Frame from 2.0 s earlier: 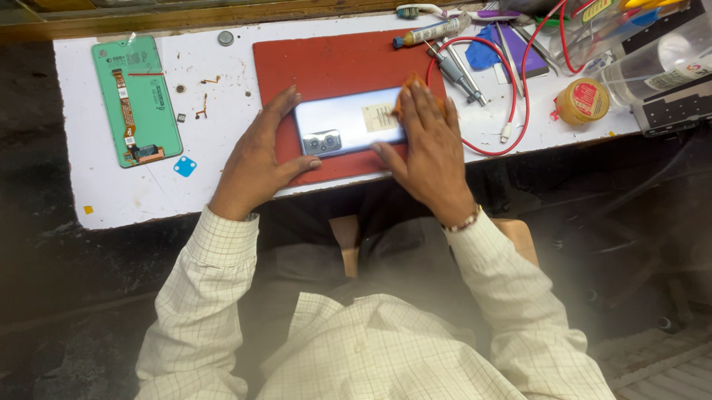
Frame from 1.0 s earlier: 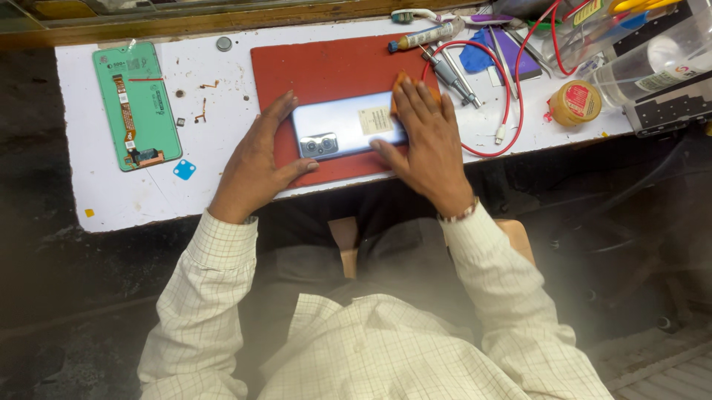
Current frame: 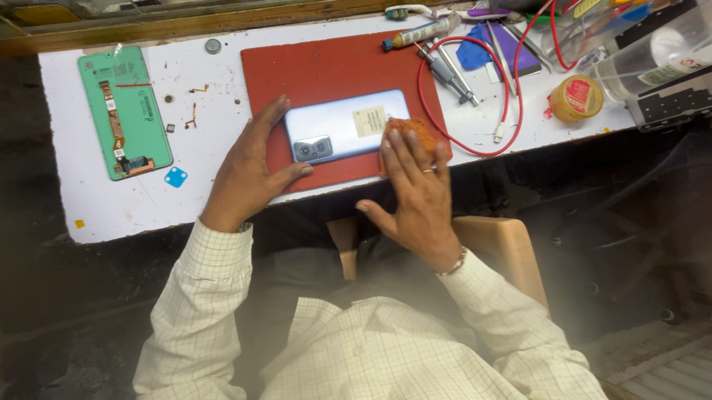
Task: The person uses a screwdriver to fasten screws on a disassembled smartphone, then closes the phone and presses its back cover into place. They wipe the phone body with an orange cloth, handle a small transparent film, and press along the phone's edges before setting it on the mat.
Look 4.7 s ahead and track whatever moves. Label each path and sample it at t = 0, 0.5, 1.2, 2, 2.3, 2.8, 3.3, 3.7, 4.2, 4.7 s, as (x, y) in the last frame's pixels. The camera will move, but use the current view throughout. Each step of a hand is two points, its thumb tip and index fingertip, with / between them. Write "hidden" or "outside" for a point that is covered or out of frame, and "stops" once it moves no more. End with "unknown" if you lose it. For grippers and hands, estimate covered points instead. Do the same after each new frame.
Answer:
orange cloth: (414, 138) (422, 123) (371, 101) (331, 102) (311, 124) (383, 135) (342, 132) (379, 135) (415, 108) (341, 99)
left hand: (312, 173)/(281, 101) (312, 173)/(281, 101) (312, 171)/(280, 96) (308, 166)/(277, 89) (296, 172)/(283, 95) (287, 173)/(292, 103) (287, 173)/(291, 103) (287, 173)/(291, 105) (317, 174)/(289, 103) (315, 169)/(274, 86)
right hand: (364, 195)/(394, 136) (382, 174)/(403, 123) (320, 168)/(346, 102) (281, 163)/(303, 103) (288, 207)/(285, 146) (349, 207)/(354, 147) (309, 216)/(314, 147) (358, 211)/(355, 156) (389, 163)/(407, 103) (290, 161)/(307, 99)

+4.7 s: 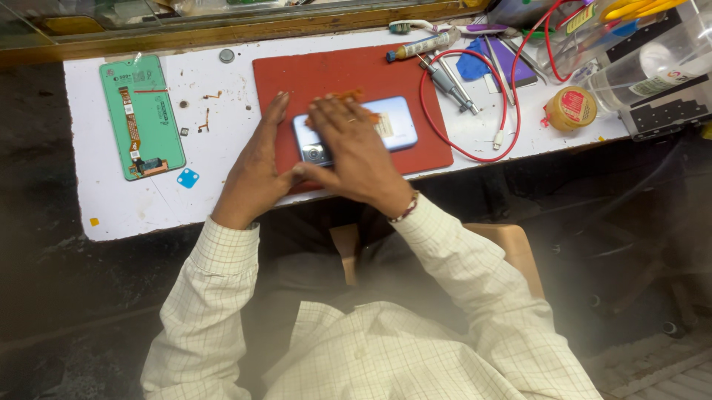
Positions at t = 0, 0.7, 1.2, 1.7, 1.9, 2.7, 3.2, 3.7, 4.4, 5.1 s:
orange cloth: (346, 108) (377, 137) (339, 100) (395, 133) (421, 108) (396, 98) (430, 119) (332, 107) (417, 86) (431, 132)
right hand: (296, 166)/(313, 108) (353, 208)/(354, 153) (301, 165)/(318, 109) (358, 202)/(374, 145) (378, 157)/(405, 106) (334, 160)/(361, 111) (376, 171)/(404, 120) (283, 184)/(307, 120) (380, 129)/(405, 91) (406, 172)/(414, 140)

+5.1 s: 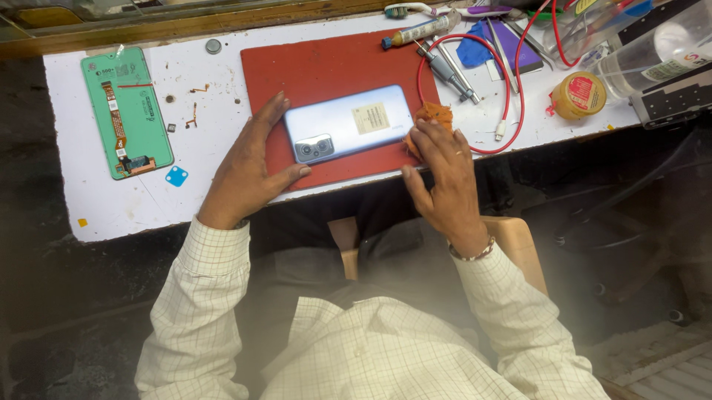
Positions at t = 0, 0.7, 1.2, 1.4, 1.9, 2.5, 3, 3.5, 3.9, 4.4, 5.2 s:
orange cloth: (431, 122) (424, 110) (426, 112) (425, 113) (422, 103) (376, 84) (310, 108) (374, 131) (348, 133) (360, 142) (395, 120)
left hand: (310, 174)/(278, 95) (312, 174)/(280, 95) (310, 174)/(279, 95) (310, 174)/(280, 96) (312, 173)/(281, 94) (313, 171)/(281, 91) (291, 168)/(278, 88) (291, 171)/(287, 97) (294, 169)/(288, 97) (319, 175)/(292, 98) (317, 150)/(299, 95)
right hand: (405, 165)/(413, 131) (414, 126)/(410, 118) (415, 131)/(411, 124) (413, 128)/(410, 121) (411, 116)/(406, 110) (349, 120)/(359, 91) (289, 168)/(283, 130) (358, 182)/(355, 137) (331, 188)/(330, 139) (354, 188)/(350, 143) (397, 138)/(391, 112)

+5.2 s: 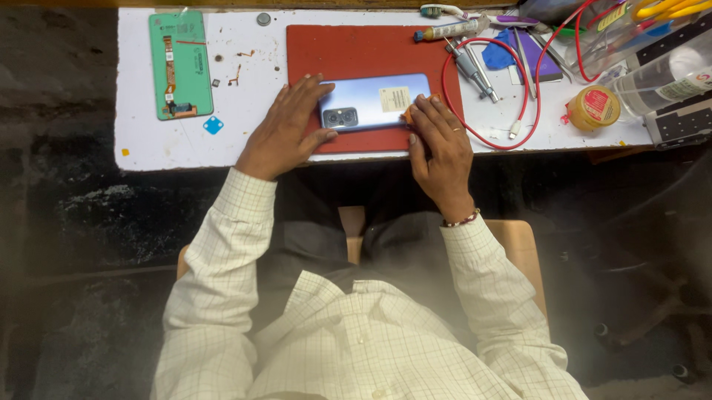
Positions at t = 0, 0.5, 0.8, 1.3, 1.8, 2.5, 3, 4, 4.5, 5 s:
light blue smartphone: (375, 103) (373, 94) (371, 92) (369, 91) (368, 91) (363, 89) (362, 87) (363, 74) (365, 73) (367, 82)
orange cloth: (416, 112) (416, 118) (444, 108) (519, 100) (505, 25) (503, 67) stops
left hand: (339, 136)/(330, 82) (342, 126)/(320, 59) (340, 122)/(321, 56) (337, 122)/(317, 52) (334, 123)/(313, 53) (335, 123)/(306, 37) (341, 107)/(309, 45) (182, 3)/(177, 12) (201, 9)/outside outside
right hand: (415, 133)/(414, 107) (425, 119)/(414, 101) (447, 99)/(439, 84) (541, 79)/(527, 77) (546, 78)/(539, 51) (346, 122)/(356, 41) (361, 103)/(364, 65) (378, 80)/(381, 64) (391, 90)/(377, 65) (375, 93)/(379, 62)

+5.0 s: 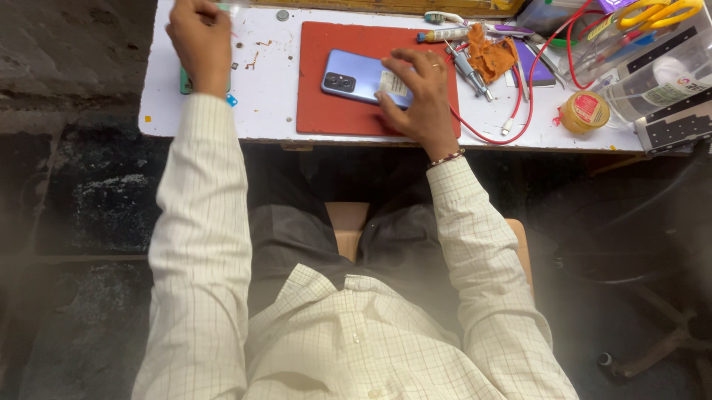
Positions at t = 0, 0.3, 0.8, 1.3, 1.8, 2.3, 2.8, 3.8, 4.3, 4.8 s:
small clear zip bag with red strip: (230, 17) (383, 156) (400, 169) (402, 164) (407, 162) (406, 163) (407, 164) (406, 164) (408, 162) (408, 157)
left hand: outside (371, 152)/(366, 122) (392, 156)/(376, 116) (394, 159)/(379, 124) (396, 155)/(389, 136) (399, 157)/(391, 139) (396, 153)/(391, 143) (392, 153)/(388, 147) (393, 151)/(391, 150) (383, 146)/(390, 142)
right hand: (380, 93)/(385, 63) (397, 156)/(394, 119) (413, 165)/(391, 146) (422, 160)/(395, 140) (449, 153)/(393, 141) (429, 168)/(393, 144) (428, 162)/(393, 146) (443, 161)/(396, 154) (430, 152)/(395, 152) (430, 149)/(399, 146)

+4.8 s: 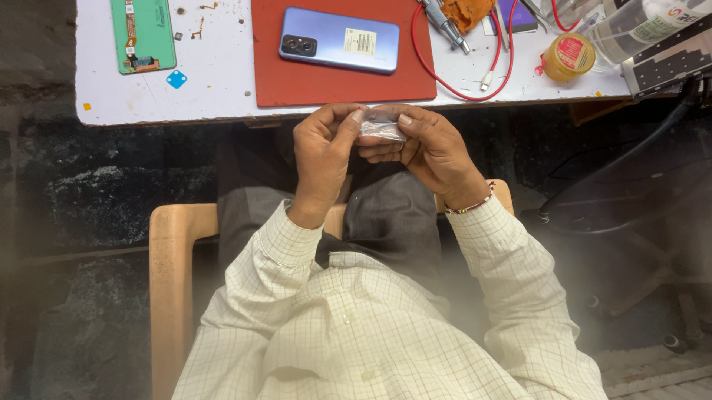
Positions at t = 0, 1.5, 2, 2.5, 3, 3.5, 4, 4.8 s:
light blue smartphone: (339, 41) (339, 41) (339, 41) (339, 41) (345, 49) (349, 58) (349, 57) (345, 52)
small clear zip bag with red strip: (382, 124) (186, 24) (186, 24) (186, 24) (186, 24) (186, 24) (195, 41) (327, 80)
right hand: (407, 113)/(374, 113) (404, 117)/(387, 101) (401, 119)/(384, 109) (420, 105)/(406, 94) (378, 91)/(383, 33) (376, 97)/(380, 36) (377, 96)/(381, 35) (353, 119)/(348, 86)

